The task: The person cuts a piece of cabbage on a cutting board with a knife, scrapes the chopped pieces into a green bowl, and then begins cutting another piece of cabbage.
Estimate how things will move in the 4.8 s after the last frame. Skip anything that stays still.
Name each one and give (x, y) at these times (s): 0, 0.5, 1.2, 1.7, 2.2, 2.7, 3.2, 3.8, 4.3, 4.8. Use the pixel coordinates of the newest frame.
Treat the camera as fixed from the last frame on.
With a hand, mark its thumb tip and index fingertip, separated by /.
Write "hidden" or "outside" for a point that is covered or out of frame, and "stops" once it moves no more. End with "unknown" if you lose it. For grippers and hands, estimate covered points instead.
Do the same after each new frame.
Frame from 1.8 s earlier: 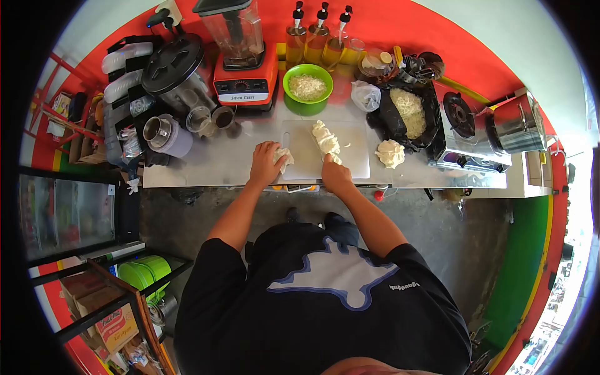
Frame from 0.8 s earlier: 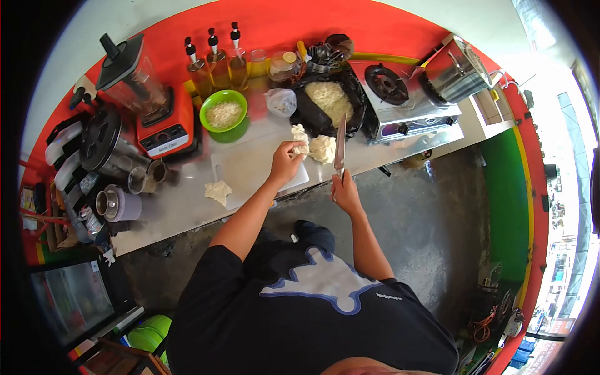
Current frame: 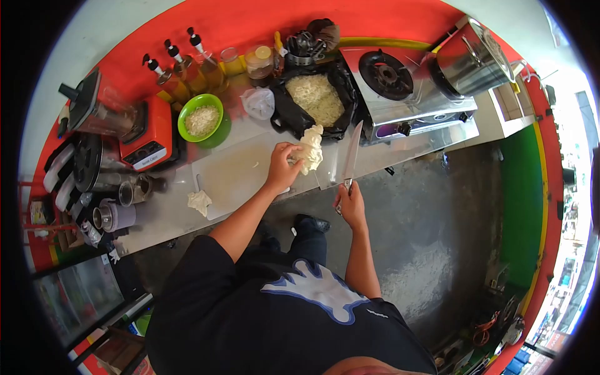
kitchen knife: (352, 161) (286, 145) (242, 166) (252, 170) (242, 183) (248, 184) (230, 176) (241, 184) (230, 180) (238, 189)
small cabbage leaf piece: (199, 202) (199, 202) (215, 184) (233, 179) stops
left hand: (302, 159)/(301, 146) (213, 179)/(209, 168) (212, 187)/(204, 182) (230, 181)/(220, 175) (235, 186)/(234, 175) (234, 186)/(234, 176) (233, 185)/(228, 177) (232, 184)/(230, 177) stops
right hand: (342, 182)/(341, 187) (288, 171)/(291, 173) (254, 190)/(258, 188) (260, 194)/(268, 188) (259, 202)/(264, 196) (265, 200)/(267, 191) (248, 192)/(251, 184) (259, 205)/(261, 200) (245, 199)/(249, 190) (253, 212)/(256, 205)

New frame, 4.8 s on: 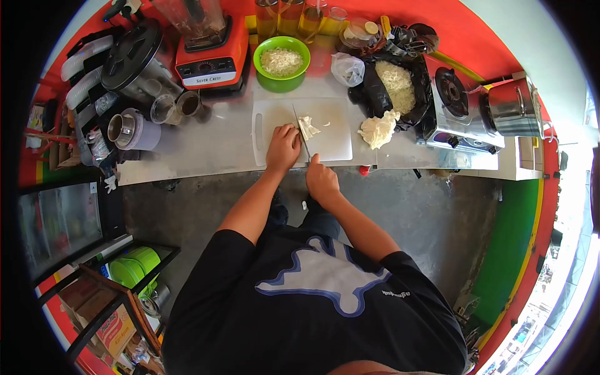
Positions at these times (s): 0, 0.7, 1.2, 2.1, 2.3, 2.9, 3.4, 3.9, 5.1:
kitchen knife: (304, 142) (300, 138) (299, 141) (303, 138) (281, 138) (320, 142) (340, 153) (314, 148) (310, 137)
small cabbage leaf piece: (307, 128) (305, 129) (304, 128) (292, 129) (268, 131) stops
thin cabbage strip: hidden hidden hidden (227, 142) (228, 146) (291, 139) (309, 139) stops
left hand: (299, 136)/(298, 130) (294, 134)/(293, 132) (292, 136)/(292, 133) (224, 145)/(224, 139) (224, 152)/(224, 146) (285, 141)/(290, 135) (306, 140)/(310, 135) (304, 142)/(309, 136) (301, 141)/(306, 136)
right hand: (313, 169)/(318, 163) (307, 163)/(314, 158) (304, 161)/(308, 155) (313, 166)/(317, 159) (292, 164)/(297, 158) (324, 168)/(333, 162) (343, 181)/(351, 176) (317, 171)/(327, 165) (316, 164)/(321, 157)

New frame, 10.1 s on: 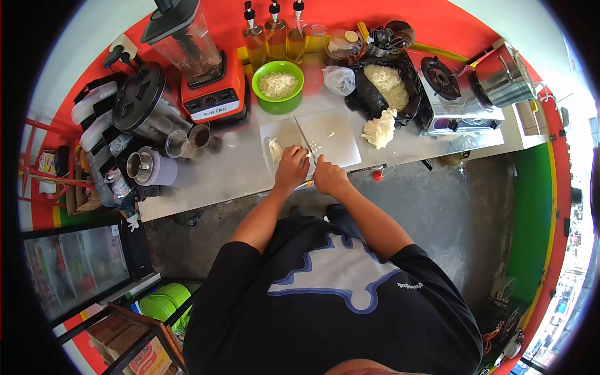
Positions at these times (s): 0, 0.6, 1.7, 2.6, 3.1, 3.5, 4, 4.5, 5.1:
kitchen knife: (308, 146) (308, 148) (333, 143) (313, 154) (311, 150) stops
right hand: (320, 169)/(324, 163) (319, 173)/(323, 165) (336, 165)/(344, 160) (326, 181)/(330, 166) (321, 173)/(325, 166) (320, 167)/(324, 162) (323, 171)/(326, 166) (324, 177)/(326, 166) (320, 177)/(323, 165)

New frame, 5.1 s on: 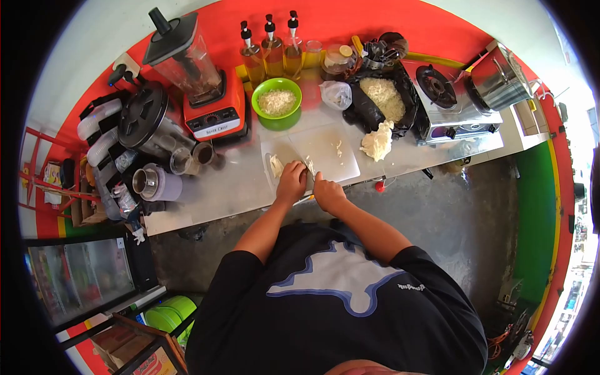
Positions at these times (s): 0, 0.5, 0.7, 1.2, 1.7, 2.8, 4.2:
kitchen knife: (307, 165) (306, 165) (304, 161) (308, 172) (309, 174) (306, 171) (340, 164)
thin cabbage strip: (307, 168) (307, 169) (306, 170) (306, 169) (306, 169) (310, 165) (340, 151)
thin cabbage strip: hidden hidden hidden hidden hidden (285, 171) (312, 168)
left hand: (306, 169)/(305, 167) (304, 169)/(305, 167) (303, 170)/(303, 167) (303, 172)/(301, 164) (303, 170)/(302, 166) (285, 174)/(285, 163) (308, 173)/(313, 166)
right hand: (320, 191)/(323, 180) (324, 194)/(324, 181) (322, 189)/(322, 175) (322, 196)/(324, 187) (324, 199)/(326, 190) (316, 191)/(323, 185) (348, 181)/(351, 181)

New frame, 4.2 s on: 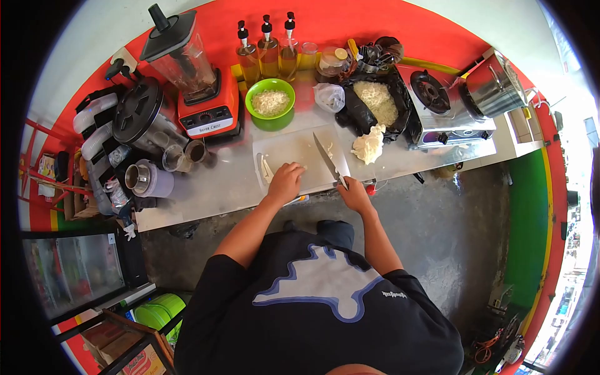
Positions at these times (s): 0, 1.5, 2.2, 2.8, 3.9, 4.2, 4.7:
kitchen knife: (331, 166) (311, 169) (309, 171) (307, 168) (304, 166) (302, 164) (301, 162)
left hand: (298, 174)/(304, 167) (290, 185)/(299, 171) stops
right hand: (338, 183)/(341, 184) (321, 194)/(325, 182) (316, 196)/(323, 187) (314, 193)/(318, 185) (314, 193)/(318, 184) (311, 188)/(316, 181) (308, 185)/(315, 181)

